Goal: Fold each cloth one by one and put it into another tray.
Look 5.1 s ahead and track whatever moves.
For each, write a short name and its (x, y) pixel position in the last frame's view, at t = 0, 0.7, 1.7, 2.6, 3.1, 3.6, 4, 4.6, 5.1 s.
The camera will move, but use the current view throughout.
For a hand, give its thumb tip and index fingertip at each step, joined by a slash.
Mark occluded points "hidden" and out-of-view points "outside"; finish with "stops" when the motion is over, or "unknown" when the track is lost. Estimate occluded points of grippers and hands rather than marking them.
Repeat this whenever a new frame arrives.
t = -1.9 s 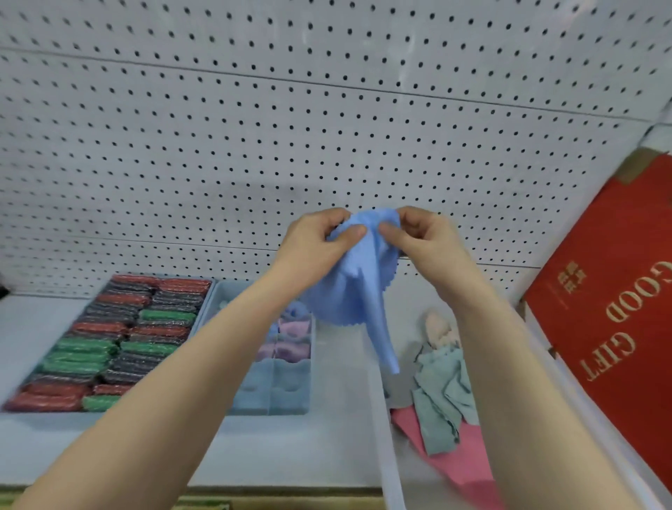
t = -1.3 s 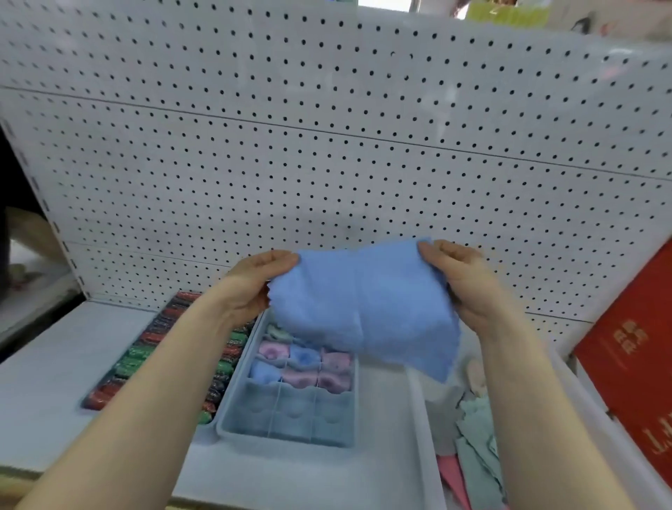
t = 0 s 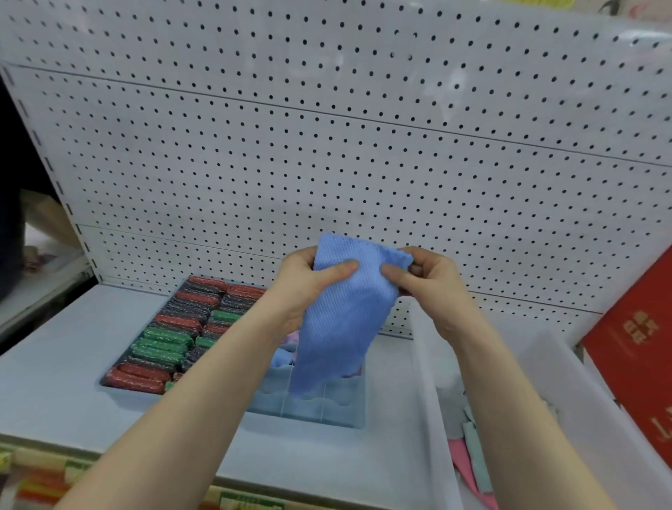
blue cloth: (344, 307) (350, 312) (357, 314) (362, 290) (337, 282) (341, 301) (338, 310) (298, 337) (274, 372)
left hand: (352, 264)/(349, 259) (356, 248)/(351, 270) (349, 291)/(347, 294) (338, 256)/(350, 234) (329, 267)/(337, 281) (336, 286)/(336, 275) (327, 292)/(333, 301) (281, 334)/(288, 325) (247, 377)/(252, 360)
right hand: (383, 269)/(381, 263) (373, 249)/(374, 259) (362, 289)/(354, 294) (375, 273)/(378, 252) (355, 291)/(347, 272) (356, 287)/(345, 276) (368, 300)/(342, 302) (315, 340)/(294, 330) (286, 383)/(288, 372)

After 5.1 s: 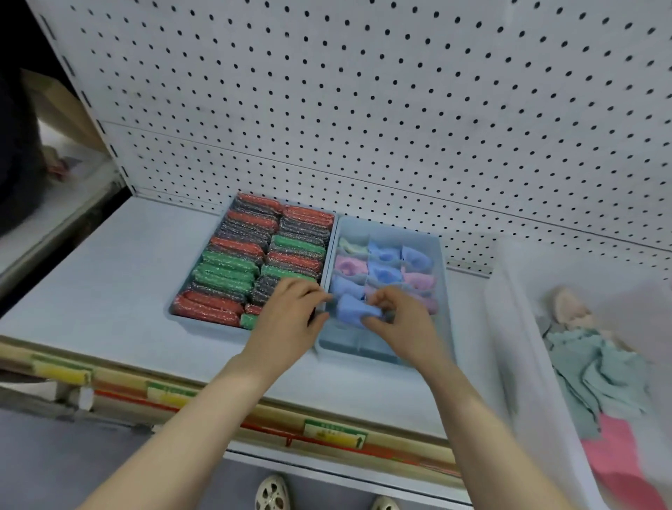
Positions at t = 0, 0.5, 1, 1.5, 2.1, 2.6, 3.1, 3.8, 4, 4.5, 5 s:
mint green cloth: (575, 376) (575, 376) (575, 376) (581, 389) outside (641, 240) (569, 261) (516, 248) (507, 235) (556, 252) (525, 242)
left hand: (325, 313)/(328, 296) (322, 314)/(324, 298) (329, 303)/(334, 297) (543, 317)/(548, 298) outside (503, 173)/(503, 174) (534, 161)/(536, 167) (443, 173)/(430, 176) (496, 172)/(489, 175) (505, 158)/(435, 179) (527, 187)/(521, 192)
right hand: (366, 321)/(370, 311) (348, 319)/(351, 312) (406, 297)/(401, 291) (582, 364)/(577, 364) outside outside (585, 206)/(607, 140) (574, 171)/(575, 179) (542, 170)/(529, 192) (564, 173)/(559, 177) (570, 195)/(566, 195)

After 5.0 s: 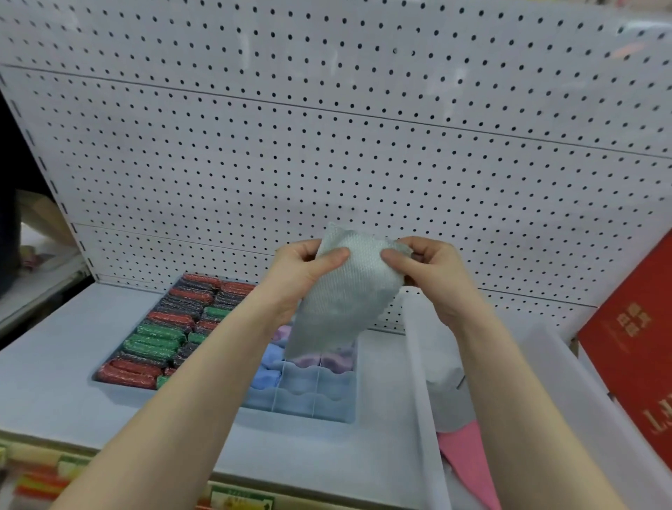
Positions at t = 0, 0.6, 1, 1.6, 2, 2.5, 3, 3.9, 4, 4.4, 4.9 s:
mint green cloth: (346, 289) (341, 297) (337, 292) (348, 328) (348, 294) (338, 280) (340, 291) (293, 339) (287, 343) (282, 357) (300, 373)
left hand: (346, 251)/(349, 255) (342, 239)/(347, 240) (340, 241)/(343, 231) (336, 295)/(336, 295) (325, 270)/(338, 266) (330, 276)/(322, 259) (331, 269)/(335, 281) (290, 333)/(293, 318) (284, 336)/(289, 319) (273, 353)/(279, 342) (262, 373)/(274, 357)
right hand: (382, 255)/(380, 255) (364, 237)/(362, 249) (371, 227)/(361, 234) (346, 282)/(350, 297) (370, 275)/(354, 271) (363, 267)/(359, 243) (347, 273)/(343, 279) (315, 320)/(299, 314) (297, 342)/(293, 332) (299, 360)/(281, 348) (309, 378)/(304, 366)

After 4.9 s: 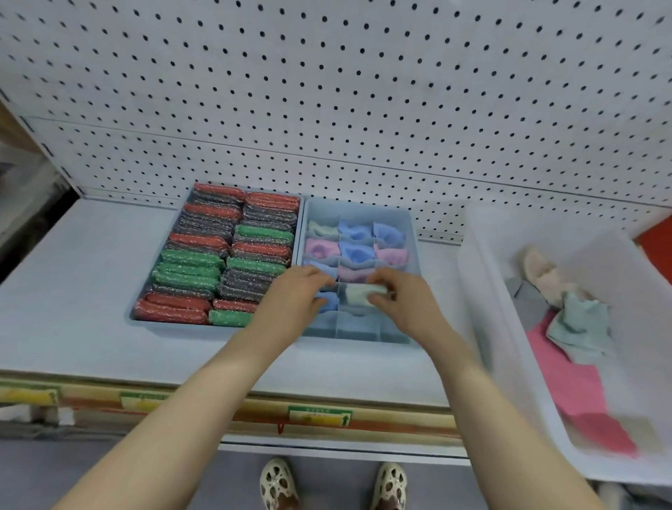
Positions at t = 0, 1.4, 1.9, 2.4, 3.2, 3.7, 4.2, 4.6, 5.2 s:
mint green cloth: (581, 328) (581, 308) (567, 263) (482, 228) (468, 233) (427, 235) (421, 240) (459, 233) (462, 221)
left hand: (322, 298)/(332, 281) (532, 269)/(539, 243) (638, 173)/(568, 163) (534, 167)/(548, 107) (473, 210)/(458, 206) (389, 156)/(384, 161) (443, 131)/(439, 121) (467, 149)/(443, 188) (453, 156)/(462, 145)
right hand: (373, 300)/(366, 288) (595, 283)/(607, 289) (631, 180)/(620, 174) (585, 103)/(585, 103) (554, 124)/(584, 133) (525, 129)/(533, 135) (459, 175)/(463, 155) (520, 145)/(523, 134) (528, 162)/(540, 169)

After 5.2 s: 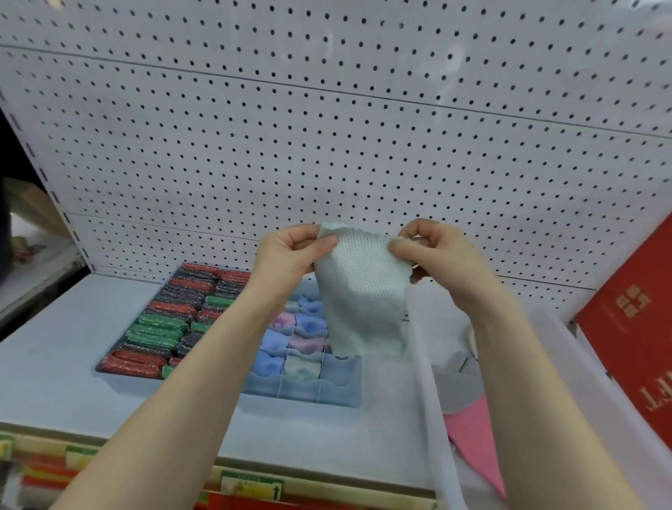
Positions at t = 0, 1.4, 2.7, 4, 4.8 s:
mint green cloth: (363, 290) (363, 319) (331, 267) (330, 273) (332, 350)
left hand: (337, 241)/(339, 234) (348, 286)/(347, 281) (332, 263)/(330, 257) (321, 281)/(323, 257) (304, 355)/(311, 340)
right hand: (390, 246)/(399, 251) (358, 272)/(353, 278) (346, 270)/(353, 248) (342, 284)/(336, 266) (345, 362)/(345, 351)

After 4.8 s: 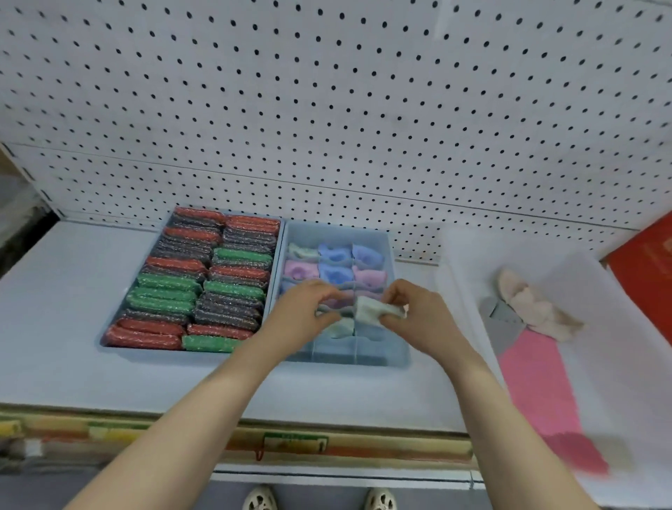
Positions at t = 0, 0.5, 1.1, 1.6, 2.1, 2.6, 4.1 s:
mint green cloth: (376, 310) (362, 323) (380, 332) stops
gray cloth: (501, 324) (501, 324) (501, 324) (524, 320) (563, 237) (515, 230) (455, 233)
left hand: (340, 314)/(345, 297) (338, 324)/(345, 309) (392, 297)/(397, 294) (516, 283)/(499, 237) (494, 205)/(483, 202) (398, 176)/(416, 173) (414, 175)/(413, 177)
right hand: (387, 320)/(387, 309) (383, 347)/(380, 337) (496, 289)/(478, 282) (514, 281)/(522, 283) (627, 162)/(620, 160) (586, 130)/(584, 135) (485, 162)/(481, 162)

